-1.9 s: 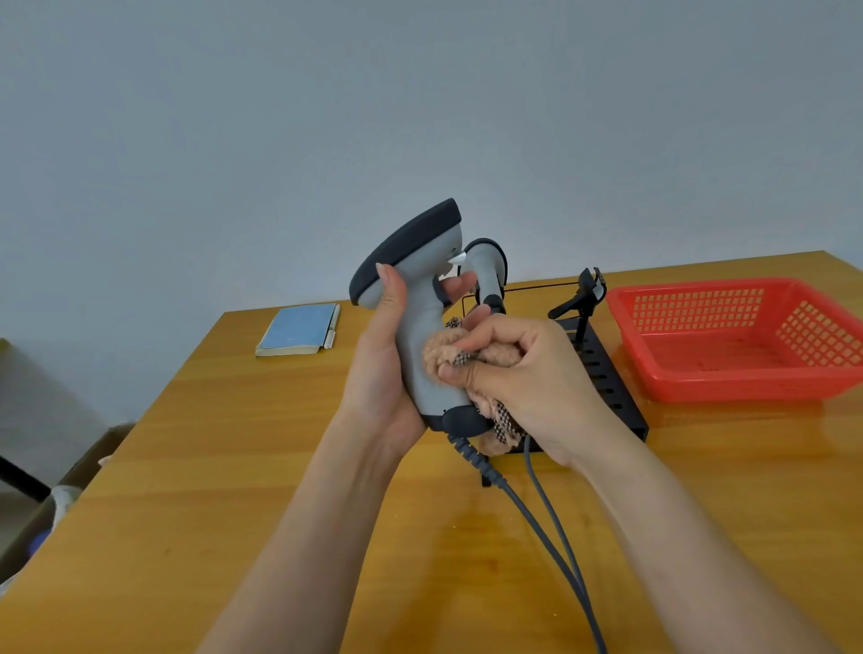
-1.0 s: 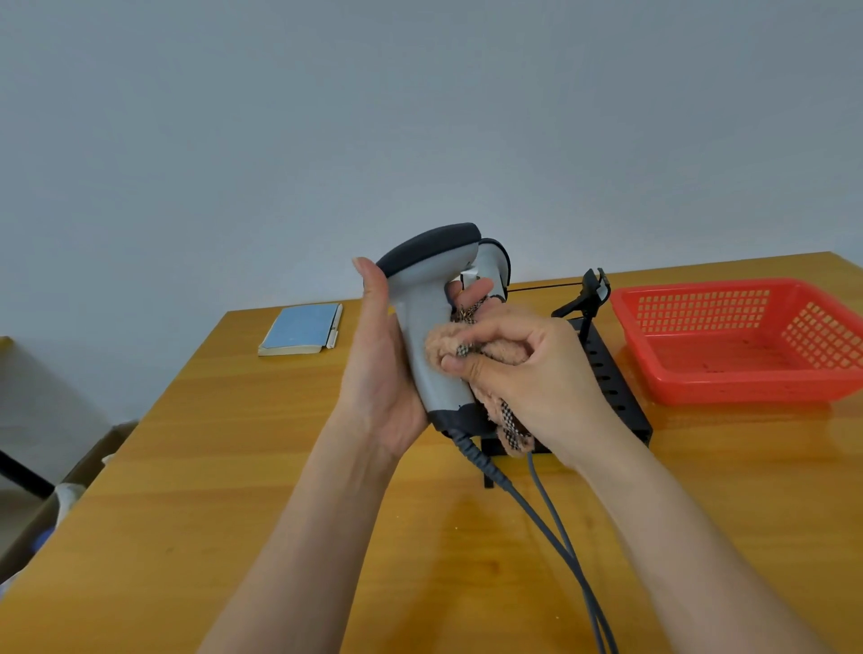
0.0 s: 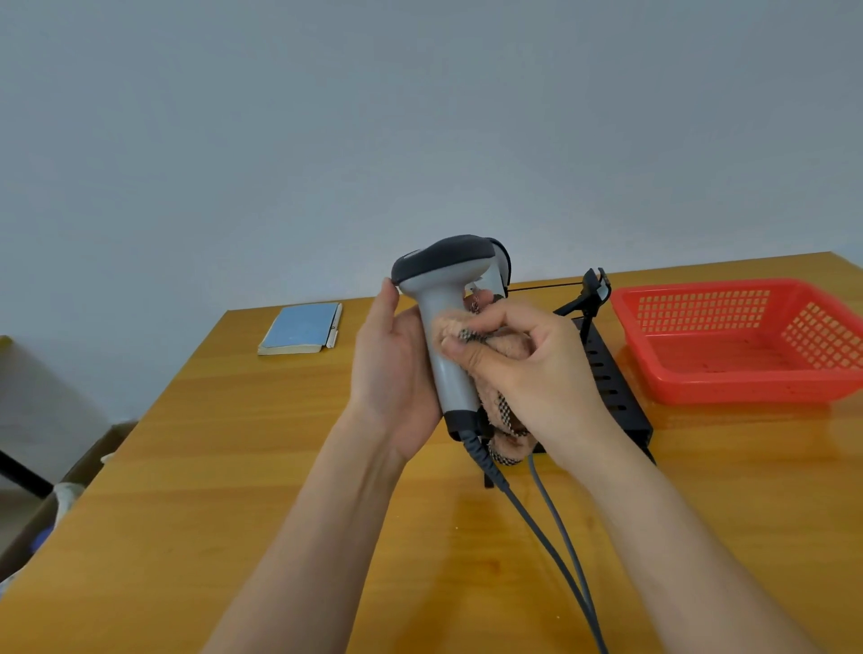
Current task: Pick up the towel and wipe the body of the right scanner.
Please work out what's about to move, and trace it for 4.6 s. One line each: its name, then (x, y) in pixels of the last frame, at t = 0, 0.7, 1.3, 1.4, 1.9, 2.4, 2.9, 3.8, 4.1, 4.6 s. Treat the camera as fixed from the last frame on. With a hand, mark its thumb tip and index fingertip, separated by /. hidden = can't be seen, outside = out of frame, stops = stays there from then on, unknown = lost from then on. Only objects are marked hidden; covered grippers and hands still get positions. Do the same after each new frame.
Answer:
grey and black barcode scanner: (440, 313) (461, 348) (428, 319) (427, 315) (422, 307) (421, 313) (421, 303) (404, 297) (399, 293) (390, 281)
peach towel with checkered trim: (494, 384) (495, 327) (485, 392) (489, 393) (486, 394) (478, 367) (485, 366) (499, 397) (512, 389) (493, 415)
left hand: (394, 281)/(473, 292) (430, 273)/(490, 278) (394, 257)/(450, 283) (389, 251)/(446, 280) (367, 248)/(444, 269) (398, 245)/(430, 281) (390, 241)/(434, 273) (360, 242)/(425, 254) (352, 244)/(428, 249) (407, 251)/(425, 240)
right hand: (441, 341)/(456, 332) (441, 305)/(458, 299) (432, 384)/(442, 368) (439, 364)/(449, 353) (437, 380)/(452, 361) (422, 386)/(432, 364) (428, 368)/(434, 350) (449, 358)/(456, 353) (495, 303)/(469, 340) (436, 373)/(451, 368)

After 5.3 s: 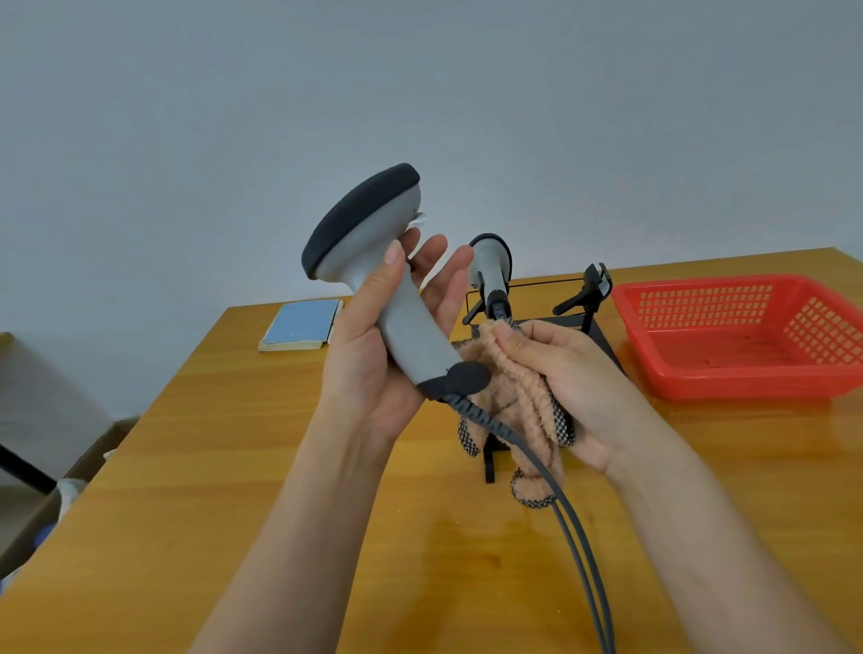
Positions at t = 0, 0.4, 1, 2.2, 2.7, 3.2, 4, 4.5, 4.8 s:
grey and black barcode scanner: (383, 270) (392, 266) (381, 264) (406, 314) (420, 314) (432, 303) (441, 300) (441, 305) (450, 316)
peach towel with checkered trim: (515, 402) (504, 410) (527, 415) (490, 435) (489, 419) (510, 380) (505, 397) (511, 400) (517, 389)
left hand: (407, 253)/(431, 239) (431, 260)/(437, 229) (419, 255)/(432, 228) (411, 273)/(424, 272) (405, 270)/(431, 275) (432, 288)/(433, 269) (443, 290)/(454, 270) (442, 291)/(462, 279) (458, 302)/(475, 289)
right hand: (487, 332)/(476, 343) (453, 346)/(469, 358) (484, 343)/(476, 357) (468, 368)/(469, 370) (455, 363)/(462, 362) (497, 314)/(513, 319) (454, 348)/(472, 334) (454, 342)/(480, 327) (476, 298)/(507, 296)

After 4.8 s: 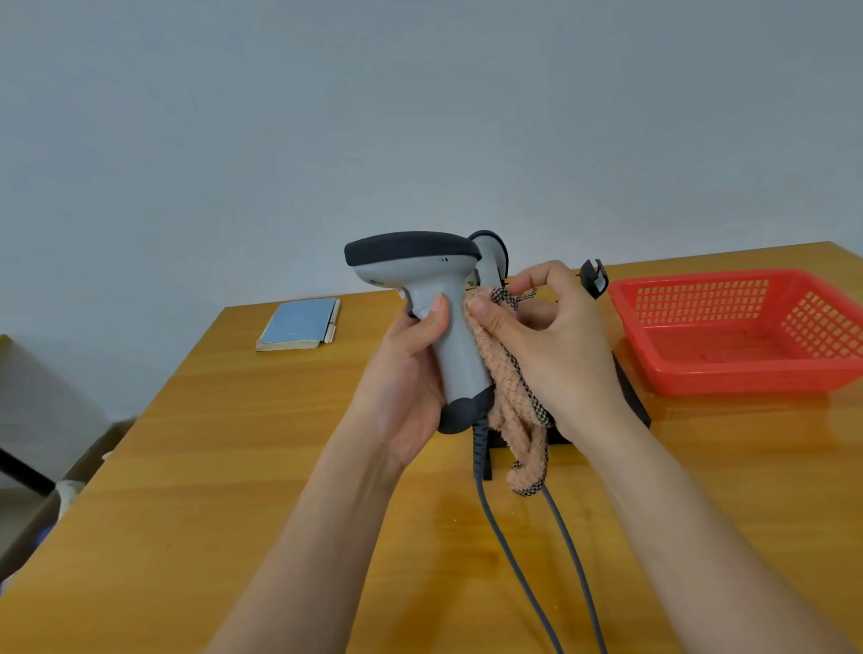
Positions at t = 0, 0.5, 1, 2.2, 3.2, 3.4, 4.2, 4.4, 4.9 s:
grey and black barcode scanner: (444, 313) (434, 310) (435, 303) (464, 323) (466, 315) (467, 307) (465, 303) (456, 287) (453, 301)
peach towel with checkered trim: (511, 386) (493, 398) (500, 402) (530, 408) (517, 381) (520, 375) (510, 352) (499, 347) (504, 358)
left hand: (452, 299)/(470, 286) (447, 311)/(460, 302) (454, 318)/(476, 305) (467, 306)/(495, 300) (464, 305)/(478, 289) (452, 309)/(481, 292) (463, 311)/(476, 287) (459, 312)/(473, 287) (473, 316)/(484, 295)
right hand: (469, 295)/(501, 292) (454, 333)/(450, 307) (448, 319)/(460, 313) (485, 288)/(480, 297) (487, 275)/(492, 272) (495, 287)/(494, 282) (497, 285)/(491, 264) (476, 302)/(470, 288) (478, 296)/(481, 280)

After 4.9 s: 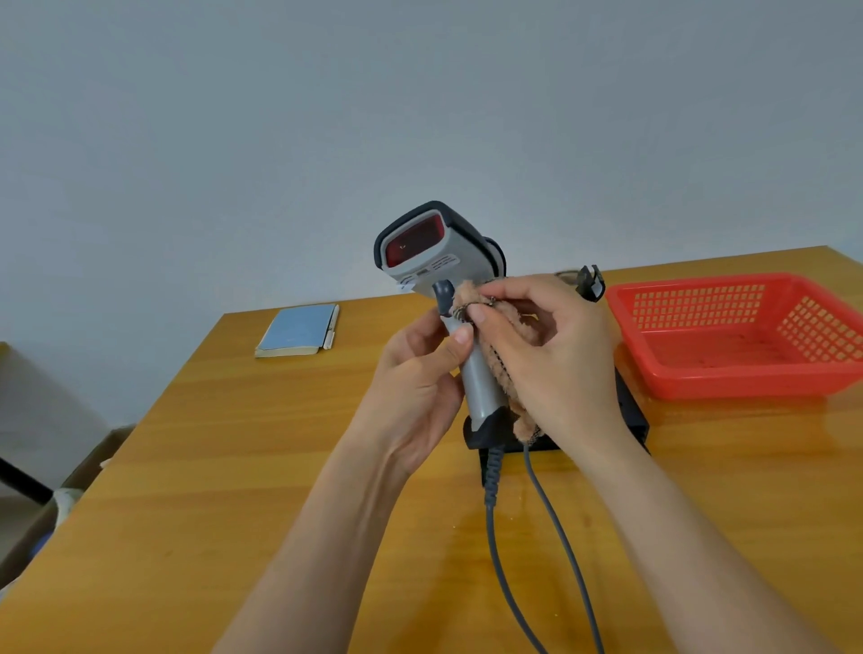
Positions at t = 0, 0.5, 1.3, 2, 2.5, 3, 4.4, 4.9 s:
grey and black barcode scanner: (452, 307) (456, 310) (468, 312) (472, 317) (473, 316) (471, 304) (464, 291) (460, 288)
peach towel with checkered trim: (502, 364) (502, 365) (500, 342) (506, 334) (517, 350) (512, 357) stops
left hand: (471, 323)/(482, 302) (477, 329)/(487, 304) (492, 328)/(490, 301) (489, 340)/(491, 303) (480, 336)/(491, 297) (491, 332)/(482, 286) (481, 317)/(490, 300) (481, 307)/(496, 303)
right hand: (475, 303)/(479, 287) (483, 295)/(485, 284) (499, 268)/(506, 256) (509, 255)/(510, 245) (514, 287)/(516, 277) (510, 286)/(513, 275) (502, 281)/(501, 272) (490, 293)/(489, 279)

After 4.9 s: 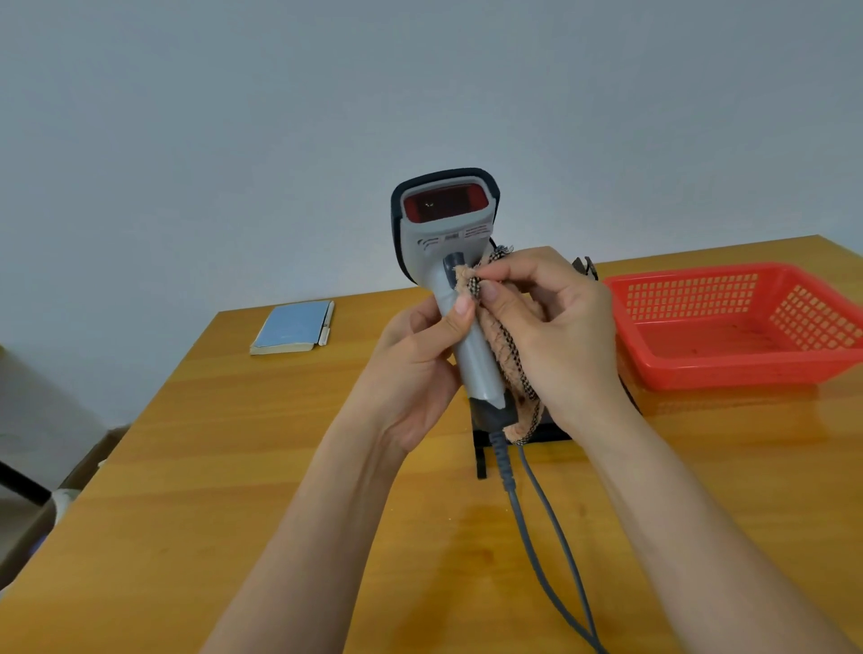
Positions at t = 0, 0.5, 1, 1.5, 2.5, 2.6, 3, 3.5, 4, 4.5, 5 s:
grey and black barcode scanner: (450, 281) (468, 279) (438, 281) (429, 282) (433, 272) (429, 275) (438, 272) (421, 267) (427, 278) (406, 274) (359, 297)
peach towel with checkered trim: (504, 351) (510, 338) (504, 365) (495, 377) (492, 343) (488, 340) (514, 358) (483, 329) (484, 375) (512, 366) (501, 404)
left hand: (471, 298)/(488, 295) (454, 275)/(501, 280) (425, 276)/(481, 276) (415, 279)/(470, 278) (445, 281)/(459, 272) (441, 282)/(454, 276) (440, 276)/(453, 263) (430, 272)/(456, 275) (420, 268)/(453, 273) (396, 256)/(448, 266) (403, 256)/(422, 257)
right hand: (480, 284)/(478, 270) (498, 271)/(494, 256) (481, 291)/(473, 279) (462, 321)/(454, 312) (463, 304)/(471, 301) (452, 319)/(457, 311) (489, 291)/(482, 273) (464, 321)/(434, 304) (484, 362)/(443, 375) (483, 312)/(459, 287) (480, 368)/(444, 369)

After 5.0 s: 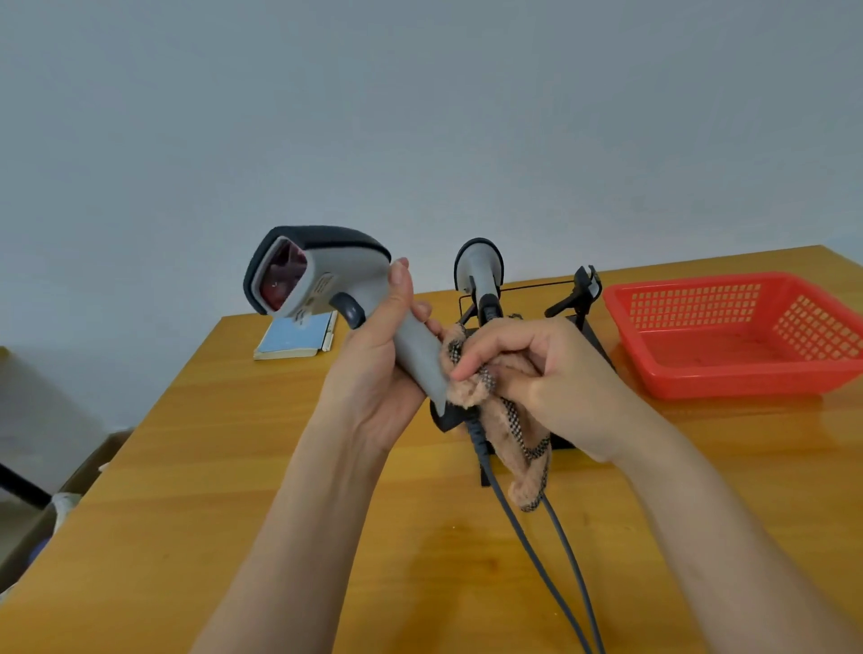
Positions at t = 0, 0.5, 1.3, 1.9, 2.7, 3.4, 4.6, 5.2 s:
grey and black barcode scanner: (367, 305) (352, 300) (346, 301) (349, 313) (398, 307) (404, 316) (427, 324) (372, 319)
peach towel with checkered trim: (507, 413) (502, 420) (496, 434) (508, 423) (489, 425) (509, 441) (480, 372) (468, 374)
left hand: (411, 265)/(429, 266) (374, 258)/(418, 265) (375, 251)/(408, 256) (382, 269)/(391, 297) (440, 299)/(429, 306) (442, 322)/(428, 309) (439, 314)/(471, 288) (428, 320)/(430, 309)
right hand: (486, 376)/(451, 377) (472, 367)/(456, 359) (473, 369)/(473, 369) (468, 382)/(440, 377) (449, 390)/(413, 407) (495, 387)/(456, 390) (431, 334)/(441, 305) (446, 364)/(456, 358)

